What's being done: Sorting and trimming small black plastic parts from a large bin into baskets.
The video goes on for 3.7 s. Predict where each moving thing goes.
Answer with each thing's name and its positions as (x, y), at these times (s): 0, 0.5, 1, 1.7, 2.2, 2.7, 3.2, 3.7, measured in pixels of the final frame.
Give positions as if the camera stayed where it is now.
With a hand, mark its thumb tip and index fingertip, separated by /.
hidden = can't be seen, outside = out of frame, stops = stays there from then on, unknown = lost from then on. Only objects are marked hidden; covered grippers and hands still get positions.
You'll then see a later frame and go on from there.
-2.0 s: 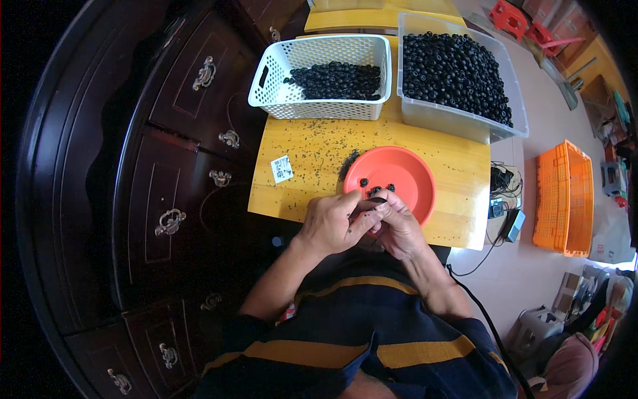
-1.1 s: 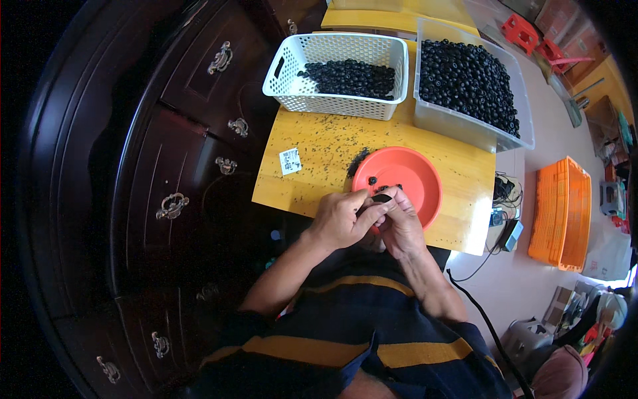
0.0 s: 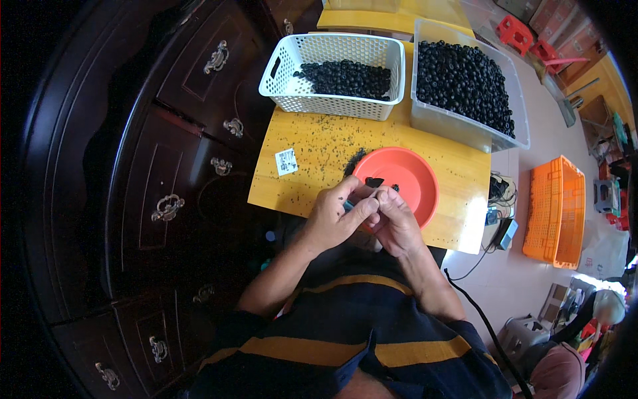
small knife with blue handle: (359, 195) (347, 190) (333, 198) (345, 202) (368, 209) (365, 214) (365, 213) (359, 204)
small black plastic part: (376, 198) (369, 171) hidden hidden hidden hidden hidden hidden
small black plastic part: (395, 188) (395, 188) (395, 188) (396, 189) (386, 211) (375, 217) (373, 218) (369, 208)
left hand: (375, 201)/(367, 199) (356, 196)/(356, 197) (333, 204)/(337, 209) (345, 209)/(347, 216) (372, 217)/(366, 209) (380, 228)/(367, 209) (380, 224)/(363, 211) (377, 213)/(359, 205)
right hand: (384, 192)/(375, 198) (376, 160)/(369, 167) (393, 119)/(395, 109) (396, 195)/(399, 187) (396, 210)/(385, 204) (387, 210)/(378, 208) (383, 210)/(376, 209) (381, 204)/(374, 201)

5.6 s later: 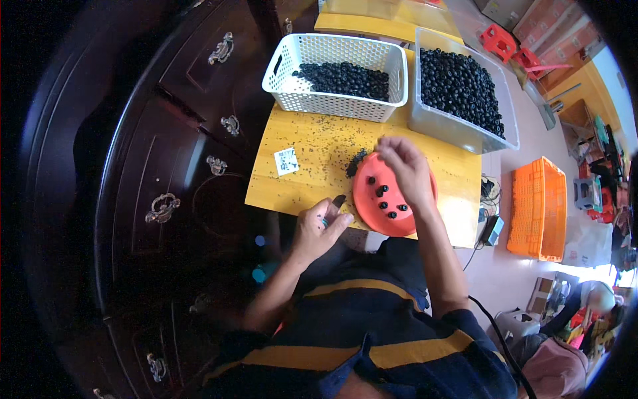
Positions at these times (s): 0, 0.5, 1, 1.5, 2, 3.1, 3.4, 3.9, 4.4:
small knife with blue handle: (334, 207) (341, 214) (345, 217) (367, 211) (376, 215) (377, 208) (375, 208) (375, 209) (336, 202)
small black plastic part: (385, 189) (386, 188) (400, 199) (389, 220) (397, 221) (397, 213) (390, 214) (383, 157) (375, 103)
left hand: (348, 216)/(338, 220) (353, 224)/(344, 228) (360, 227)/(349, 229) (385, 225)/(376, 219) (392, 229)/(383, 222) (397, 223)/(378, 213) (393, 220)/(373, 211) (389, 217)/(369, 210) (347, 210)/(339, 218)
right hand: (384, 150)/(382, 140) (389, 192)/(388, 184) (406, 192)/(399, 191) (397, 209)/(384, 212) (403, 208)/(394, 211) (401, 201)/(393, 203) (397, 203)/(384, 206) (385, 203)/(381, 204) (376, 104)/(365, 100)

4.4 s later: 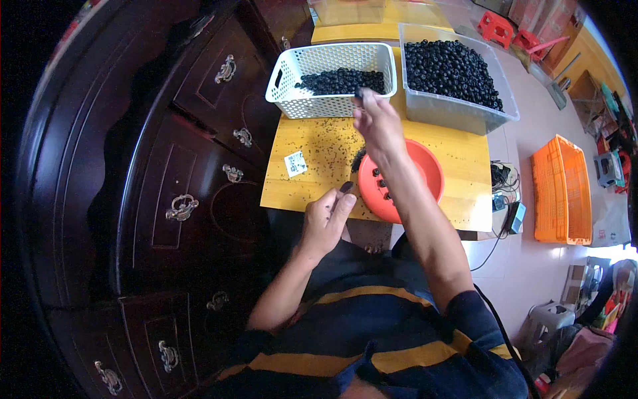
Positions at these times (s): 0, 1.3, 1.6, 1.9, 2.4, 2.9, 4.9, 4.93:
small knife with blue handle: (341, 193) (369, 212) (386, 212) (394, 215) (390, 211) (387, 208) (337, 201) (337, 201)
small black plastic part: hidden (416, 194) (407, 213) (404, 218) (398, 215) (397, 210) hidden hidden
left hand: (351, 198)/(346, 208) (383, 222)/(375, 223) (403, 222)/(391, 215) (411, 230)/(391, 214) (406, 224)/(385, 210) (401, 218)/(384, 205) (350, 209)/(344, 216) (349, 209)/(343, 216)
right hand: (365, 96)/(357, 96) (427, 186)/(417, 186) (420, 199)/(403, 203) (414, 206)/(406, 209) (408, 206)/(401, 208) (402, 200)/(398, 203) (375, 98)/(373, 105) (374, 90)/(373, 94)

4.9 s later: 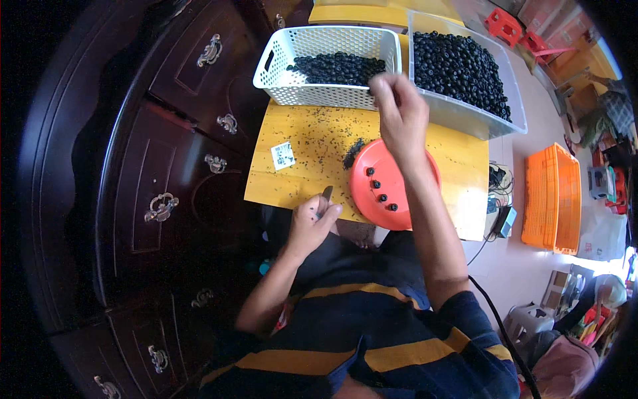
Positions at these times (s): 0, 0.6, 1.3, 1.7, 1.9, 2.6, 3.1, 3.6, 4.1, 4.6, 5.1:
small knife with blue handle: (325, 199) (329, 197) (362, 204) (371, 203) (363, 206) (364, 228) (359, 217) (349, 222) (364, 196) (371, 197) (371, 194)
small black plastic part: (393, 207) (394, 207) (383, 195) (391, 193) (390, 192) (387, 188) (385, 187) (372, 203) (384, 196) (379, 201) (372, 193)
left hand: (337, 208)/(331, 215) (344, 203)/(332, 215) (379, 205)/(372, 202) (391, 203)/(388, 190) (386, 204)/(383, 193) (378, 200)/(379, 201) (376, 203)/(372, 199) (368, 204)/(366, 199) (381, 206)/(369, 195) (387, 208)/(367, 196) (385, 202)/(363, 193)
right hand: (376, 84)/(374, 88) (393, 209)/(399, 197) (391, 198)/(383, 196) (399, 188)/(389, 195) (395, 188)/(380, 200) (392, 196)/(380, 212) (387, 189)/(371, 205) (380, 191)/(369, 205) (395, 184)/(383, 195) (388, 193)/(380, 194) (379, 189)/(381, 191)

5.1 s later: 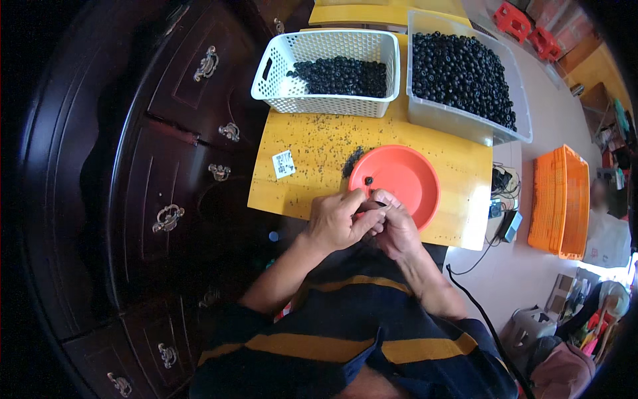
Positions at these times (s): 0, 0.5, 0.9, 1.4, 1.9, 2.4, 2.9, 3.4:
small knife with blue handle: (369, 205) (355, 193) (344, 190) (328, 197) (357, 200) (356, 197) (362, 209) (351, 204)
left hand: (382, 214)/(361, 204) (368, 201)/(350, 194) (353, 195)/(341, 192) (343, 201)/(334, 205) (369, 210)/(357, 198) (367, 209)/(356, 200) (379, 212)/(376, 200) (370, 217)/(369, 211)
right hand: (377, 201)/(379, 203) (369, 184)/(365, 198) (356, 175)/(350, 186) (366, 118)/(372, 98) (383, 215)/(389, 202) (371, 211)/(377, 200) (386, 202)/(378, 206) (383, 210)/(370, 214)

